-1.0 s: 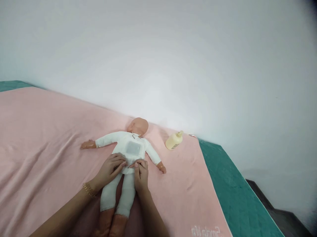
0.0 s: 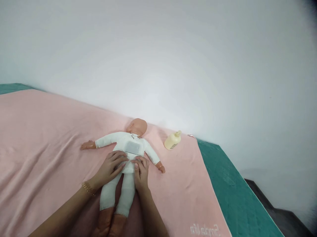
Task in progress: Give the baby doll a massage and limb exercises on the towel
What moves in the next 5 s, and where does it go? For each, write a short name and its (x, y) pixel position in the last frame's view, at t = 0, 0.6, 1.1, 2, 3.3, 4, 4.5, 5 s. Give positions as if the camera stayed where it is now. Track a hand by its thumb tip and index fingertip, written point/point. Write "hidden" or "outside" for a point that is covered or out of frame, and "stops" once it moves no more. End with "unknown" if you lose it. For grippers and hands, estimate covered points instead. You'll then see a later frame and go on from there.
left hand: (124, 163)/(129, 161) (128, 156)/(129, 158) (134, 145)/(135, 144) (133, 145)/(133, 143) (117, 155)/(121, 159) (122, 164)/(124, 170) (123, 165)/(127, 167) (120, 166)/(126, 165)
right hand: (137, 164)/(131, 161) (137, 155)/(132, 158) (139, 142)/(134, 144) (136, 143)/(133, 143) (142, 166)/(135, 162) (133, 168)/(126, 170) (135, 167)/(128, 165) (135, 168)/(130, 164)

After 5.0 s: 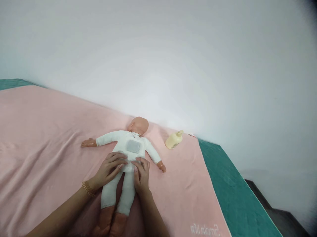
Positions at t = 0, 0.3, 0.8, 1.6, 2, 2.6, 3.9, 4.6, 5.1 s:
left hand: (121, 165)/(128, 164) (123, 164)/(129, 161) (123, 164)/(129, 158) (130, 146)/(133, 143) (134, 145)/(135, 144) (133, 143)/(135, 140) (129, 142)/(133, 137) (124, 163)/(126, 168) (123, 164)/(128, 165)
right hand: (136, 167)/(131, 163) (136, 165)/(130, 161) (137, 165)/(132, 160) (142, 145)/(137, 144) (139, 142)/(135, 145) (138, 144)/(135, 141) (140, 146)/(138, 141) (135, 166)/(128, 168) (137, 167)/(130, 166)

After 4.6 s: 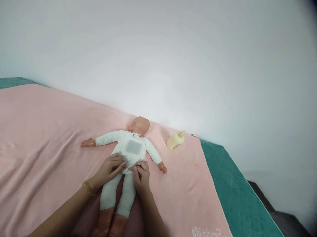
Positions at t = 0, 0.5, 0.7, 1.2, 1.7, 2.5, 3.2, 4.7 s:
left hand: (124, 164)/(126, 169) (123, 165)/(128, 166) (125, 164)/(128, 167) (122, 164)/(128, 163) (125, 162)/(130, 161) (127, 160)/(132, 158) (135, 147)/(137, 143) (135, 144)/(137, 140)
right hand: (136, 167)/(128, 169) (137, 169)/(130, 167) (137, 167)/(130, 166) (137, 168)/(131, 165) (137, 163)/(130, 163) (141, 156)/(134, 158) (139, 141)/(135, 143) (138, 143)/(135, 139)

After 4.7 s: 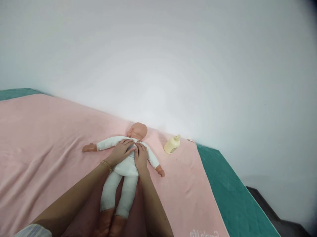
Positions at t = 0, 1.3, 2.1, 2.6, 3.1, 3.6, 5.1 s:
left hand: (134, 148)/(135, 144) (121, 169)/(125, 171) (123, 169)/(128, 168) (124, 169)/(129, 165) (127, 162)/(130, 161) (130, 149)/(133, 149) (132, 145)/(133, 143)
right hand: (136, 147)/(134, 144) (134, 171)/(126, 174) (135, 169)/(128, 169) (134, 167)/(128, 165) (138, 159)/(131, 160) (141, 146)/(136, 149) (135, 147)/(134, 144)

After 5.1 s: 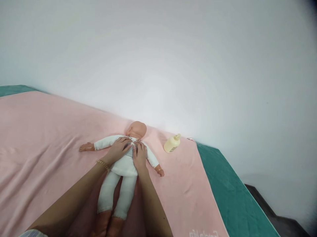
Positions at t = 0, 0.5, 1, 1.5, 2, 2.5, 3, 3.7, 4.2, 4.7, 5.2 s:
left hand: (131, 145)/(132, 142) (131, 144)/(133, 143) (120, 166)/(121, 172) (124, 166)/(123, 174) (124, 166)/(125, 169) (122, 165)/(127, 164) (127, 161)/(127, 163) (125, 154)/(127, 157) (129, 147)/(132, 147) (129, 148)/(132, 144) (129, 148)/(132, 144)
right hand: (135, 147)/(133, 143) (136, 146)/(133, 143) (134, 174)/(127, 173) (132, 169)/(126, 173) (134, 168)/(127, 167) (134, 166)/(129, 163) (135, 160)/(128, 163) (136, 154)/(131, 158) (136, 145)/(132, 147) stops

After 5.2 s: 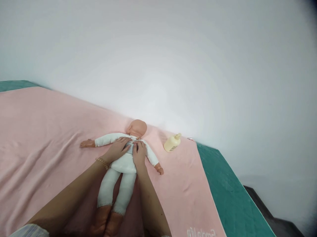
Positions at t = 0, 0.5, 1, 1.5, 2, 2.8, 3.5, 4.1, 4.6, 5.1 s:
left hand: (130, 145)/(133, 142) (131, 145)/(133, 140) (131, 145)/(133, 140) (132, 142)/(133, 140) (114, 158)/(120, 161) (124, 166)/(123, 172) (128, 161)/(125, 168) (128, 156)/(127, 161) (128, 155)/(128, 158) (129, 152)/(128, 157)
right hand: (136, 145)/(132, 144) (135, 143)/(132, 141) (134, 144)/(133, 140) (135, 144)/(133, 140) (136, 169)/(129, 166) (132, 167)/(124, 171) (134, 163)/(126, 166) (135, 157)/(128, 160) (136, 156)/(130, 157) (135, 152)/(131, 156)

